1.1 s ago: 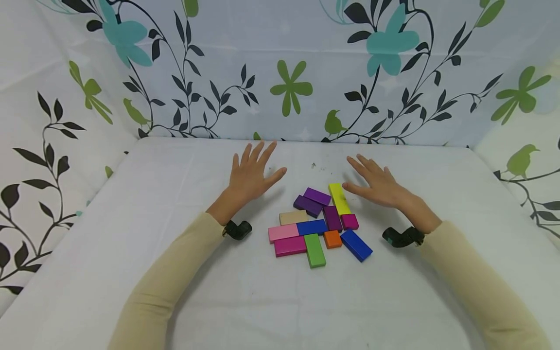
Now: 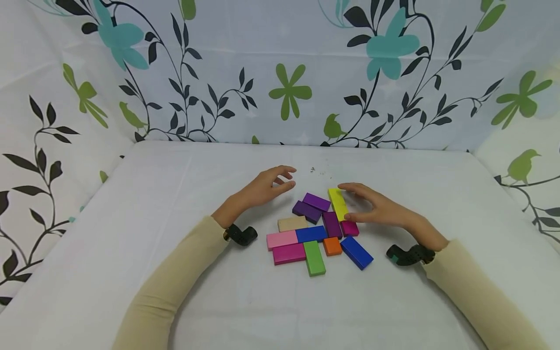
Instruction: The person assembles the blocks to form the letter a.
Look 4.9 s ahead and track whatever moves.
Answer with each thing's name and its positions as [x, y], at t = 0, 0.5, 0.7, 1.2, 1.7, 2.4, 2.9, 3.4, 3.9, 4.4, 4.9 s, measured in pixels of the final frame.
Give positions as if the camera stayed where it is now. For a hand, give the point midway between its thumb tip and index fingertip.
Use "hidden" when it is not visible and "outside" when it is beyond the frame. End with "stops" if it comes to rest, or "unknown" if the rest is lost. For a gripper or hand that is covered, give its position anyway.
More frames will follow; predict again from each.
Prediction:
bright purple block: [317, 202] [317, 202] [318, 203] [317, 203] [317, 203] [317, 202] [317, 197] [317, 196] [318, 194] [316, 189] [319, 187]
left hand: [290, 177] [298, 186] [303, 192] [303, 198] [303, 197] [303, 196] [304, 194] [305, 194] [305, 193] [305, 188] [308, 185]

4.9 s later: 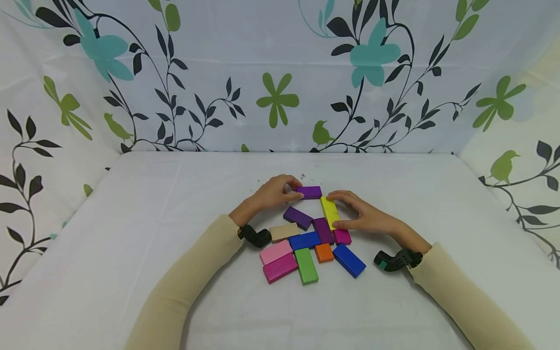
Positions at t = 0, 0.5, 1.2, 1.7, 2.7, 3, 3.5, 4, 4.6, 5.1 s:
dark violet block: [297, 218] [297, 218] [297, 218] [297, 218] [297, 218] [298, 218] [297, 216] [295, 213] [292, 210] [291, 208]
left hand: [298, 191] [299, 192] [299, 186] [291, 192] [285, 214] [286, 215] [285, 214] [282, 212] [280, 210] [278, 209]

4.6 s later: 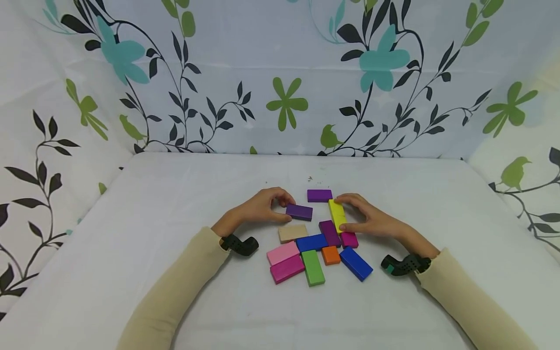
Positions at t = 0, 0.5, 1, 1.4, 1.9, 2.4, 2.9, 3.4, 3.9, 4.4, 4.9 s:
dark violet block: [299, 212] [298, 210] [295, 207] [295, 203] stops
left hand: [287, 212] [286, 210] [284, 209] [283, 207] [283, 204] [284, 203] [284, 203] [284, 202] [282, 200] [284, 195] [294, 199]

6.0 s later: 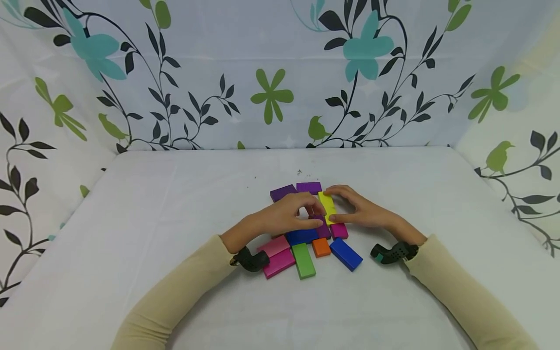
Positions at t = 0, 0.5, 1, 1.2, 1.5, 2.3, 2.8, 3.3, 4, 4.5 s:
plum block: [321, 227] [320, 225] [319, 226] [317, 227] [310, 227] [311, 226] [311, 226] [311, 226] [308, 227] [309, 232]
blue block: [302, 236] [302, 236] [302, 236] [302, 236] [302, 236] [302, 236] [302, 236] [302, 236] [302, 236] [288, 244]
left hand: [317, 219] [322, 229] [321, 233] [319, 234] [313, 235] [327, 232] [325, 233] [322, 234] [312, 231] [307, 235]

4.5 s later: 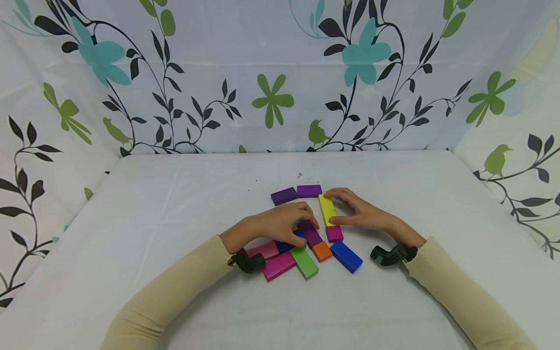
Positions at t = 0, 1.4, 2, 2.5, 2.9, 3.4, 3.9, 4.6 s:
left hand: [307, 236] [302, 233] [305, 235] [306, 235] [304, 235] [296, 235] [287, 241] [283, 246]

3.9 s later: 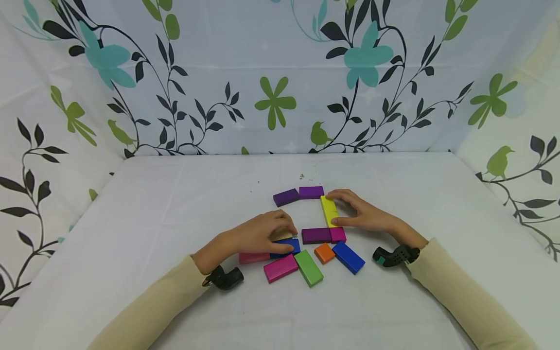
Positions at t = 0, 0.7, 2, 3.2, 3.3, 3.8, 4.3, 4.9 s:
tan wooden block: [280, 235] [276, 236] hidden [266, 235] stops
left hand: [290, 242] [286, 247] [283, 240] [272, 233] [270, 232] [257, 236] [251, 241] [245, 258]

